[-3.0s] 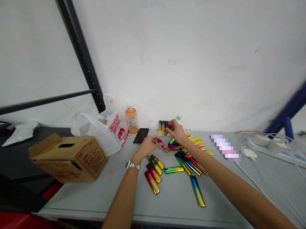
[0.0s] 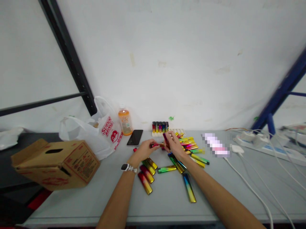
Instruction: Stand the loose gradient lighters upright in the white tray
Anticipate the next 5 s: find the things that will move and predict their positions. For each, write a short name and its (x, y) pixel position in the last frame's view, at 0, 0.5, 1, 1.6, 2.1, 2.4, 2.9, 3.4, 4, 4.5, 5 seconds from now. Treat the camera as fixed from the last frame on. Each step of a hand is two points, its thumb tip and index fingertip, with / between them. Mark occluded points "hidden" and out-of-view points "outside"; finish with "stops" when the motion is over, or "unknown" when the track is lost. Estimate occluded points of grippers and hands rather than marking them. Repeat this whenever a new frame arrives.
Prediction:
magenta-gold gradient lighter: (166, 139) (164, 129) (162, 129) hidden hidden hidden hidden hidden hidden hidden hidden
red-gold gradient lighter: (157, 145) (153, 139) (154, 141) (154, 138) (165, 140) (168, 139) (173, 138) (168, 136) (162, 129) (159, 128) hidden
magenta-gold gradient lighter: (166, 148) (166, 148) (166, 148) (166, 148) (166, 148) (166, 148) (166, 148) (162, 149) (153, 144) (153, 144) (153, 142)
left hand: (160, 146)/(158, 147) (157, 138)/(153, 143) (158, 141)/(154, 146) (159, 138)/(156, 142) (162, 140)/(160, 134) (161, 142)/(160, 145) (166, 150)/(167, 147) (161, 152)/(163, 149) (157, 143)/(155, 144) (157, 143)/(155, 145) (157, 139)/(155, 139)
right hand: (167, 132)/(165, 137) (163, 130)/(163, 126) (162, 129)/(161, 129) (160, 127)/(160, 127) (165, 130)/(165, 144) unknown

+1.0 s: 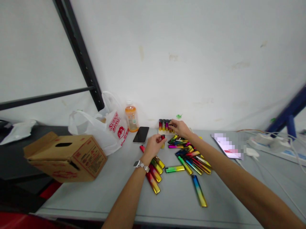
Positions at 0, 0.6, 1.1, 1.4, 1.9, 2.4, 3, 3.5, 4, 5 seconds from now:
red-gold gradient lighter: (163, 139) (163, 137) (176, 139) (179, 138) (184, 137) (179, 135) (171, 127) (167, 126) hidden hidden
magenta-gold gradient lighter: (175, 147) (175, 147) (175, 147) (175, 147) (175, 147) (171, 148) (162, 143) (161, 142) (162, 140) (176, 140)
left hand: (167, 139)/(162, 144) (168, 136)/(165, 141) (171, 139)/(168, 132) (169, 141)/(169, 144) (175, 149)/(175, 146) (169, 151)/(170, 148) (165, 141)/(163, 142) (166, 141)/(163, 143) (166, 137)/(163, 137) (165, 133)/(165, 141)
right hand: (170, 127)/(169, 127) (169, 125)/(168, 125) (175, 128)/(175, 143) unknown

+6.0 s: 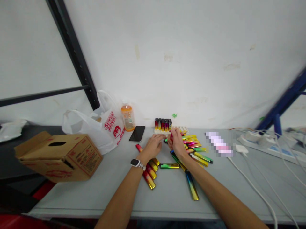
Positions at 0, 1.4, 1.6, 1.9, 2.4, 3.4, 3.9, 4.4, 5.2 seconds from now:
magenta-gold gradient lighter: (171, 135) (159, 125) (159, 125) hidden hidden hidden hidden hidden hidden
green-gold gradient lighter: (166, 141) (158, 139) (157, 137) (157, 137) (164, 136) (172, 136) (171, 135) (158, 126) (156, 126)
red-gold gradient lighter: (139, 148) (139, 148) (139, 148) (139, 148) (139, 148) (139, 148) (139, 148) (145, 147) (154, 145)
left hand: (161, 143)/(167, 138) (158, 140)/(157, 140) (159, 136)/(157, 137) (160, 135)/(157, 137) (166, 137)/(164, 135) (162, 138)/(161, 140) (163, 138)/(163, 140) (147, 145)/(149, 146) (147, 147)/(155, 145)
right hand: (171, 129)/(169, 134) (158, 125)/(158, 126) (158, 125)/(157, 127) (157, 125)/(157, 122) (166, 129)/(162, 140) (168, 135)/(170, 142) (165, 133)/(164, 133) (159, 127)/(157, 123) (156, 125)/(154, 126)

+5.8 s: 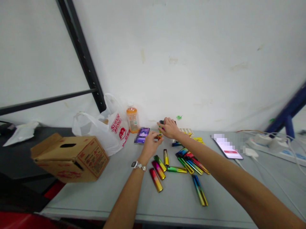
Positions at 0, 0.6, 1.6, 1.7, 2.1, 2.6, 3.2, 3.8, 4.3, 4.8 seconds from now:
red-gold gradient lighter: (159, 137) (168, 135) (178, 138) (178, 139) (175, 139) (165, 129) (161, 129) (162, 129) hidden hidden
silver-gold gradient lighter: (166, 157) (166, 157) (166, 157) (166, 157) (170, 157) (163, 152) (159, 151) (160, 150) (167, 138) (181, 138)
left hand: (164, 139)/(163, 137) (170, 137)/(167, 139) (167, 142)/(162, 148) (168, 146)/(161, 150) (171, 156)/(163, 156) (165, 154)/(161, 153) (164, 153)/(160, 153) (164, 152)/(160, 152) (169, 139)/(166, 140) (159, 139)/(159, 142)
right hand: (159, 128)/(157, 123) (172, 133)/(172, 136) (173, 136)/(175, 145) (173, 137)/(175, 145) (169, 138)/(173, 137) (165, 131)/(164, 127) (159, 128)/(159, 126) (160, 128)/(160, 127) (166, 135)/(167, 141) (175, 134)/(177, 143)

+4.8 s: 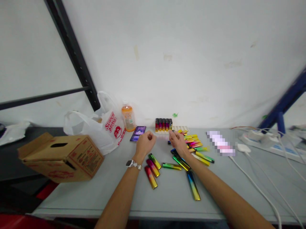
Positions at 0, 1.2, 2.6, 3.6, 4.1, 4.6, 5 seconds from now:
silver-gold gradient lighter: (172, 135) (172, 135) (159, 127) hidden hidden hidden hidden
green-gold gradient lighter: (155, 161) (155, 161) (157, 145) (171, 137) (172, 137) (171, 134) (170, 132)
left hand: (153, 136)/(154, 140) (158, 153)/(149, 154) (158, 137)/(157, 137) (161, 134)/(161, 135) (162, 135)/(162, 138) (163, 144)/(161, 145) (163, 135)/(162, 136)
right hand: (169, 131)/(171, 140) (165, 135)/(169, 135) (158, 127)/(156, 123) (171, 129)/(169, 140) (175, 128)/(171, 140) unknown

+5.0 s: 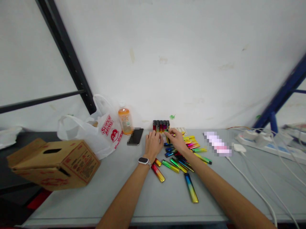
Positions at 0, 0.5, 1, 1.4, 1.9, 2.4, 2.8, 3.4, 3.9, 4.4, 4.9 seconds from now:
green-gold gradient lighter: (168, 134) (162, 128) (161, 128) (161, 129) hidden hidden hidden hidden hidden hidden hidden
magenta-gold gradient lighter: (157, 162) (156, 160) (159, 155) (156, 144) (160, 137) (173, 140) (174, 139) (176, 139) (172, 134) (166, 129) (165, 128)
left hand: (161, 137)/(160, 138) (153, 157)/(156, 153) (156, 160)/(156, 156) (156, 147)/(155, 146) (163, 138)/(162, 136) (164, 140)/(164, 140) (166, 143)/(166, 145) (168, 147)/(166, 149) (161, 170)/(160, 164) (162, 167)/(158, 162) (159, 143)/(159, 144)
right hand: (165, 132)/(167, 133) (162, 128)/(161, 127) (162, 127)/(160, 128) (161, 128)/(159, 125) unknown

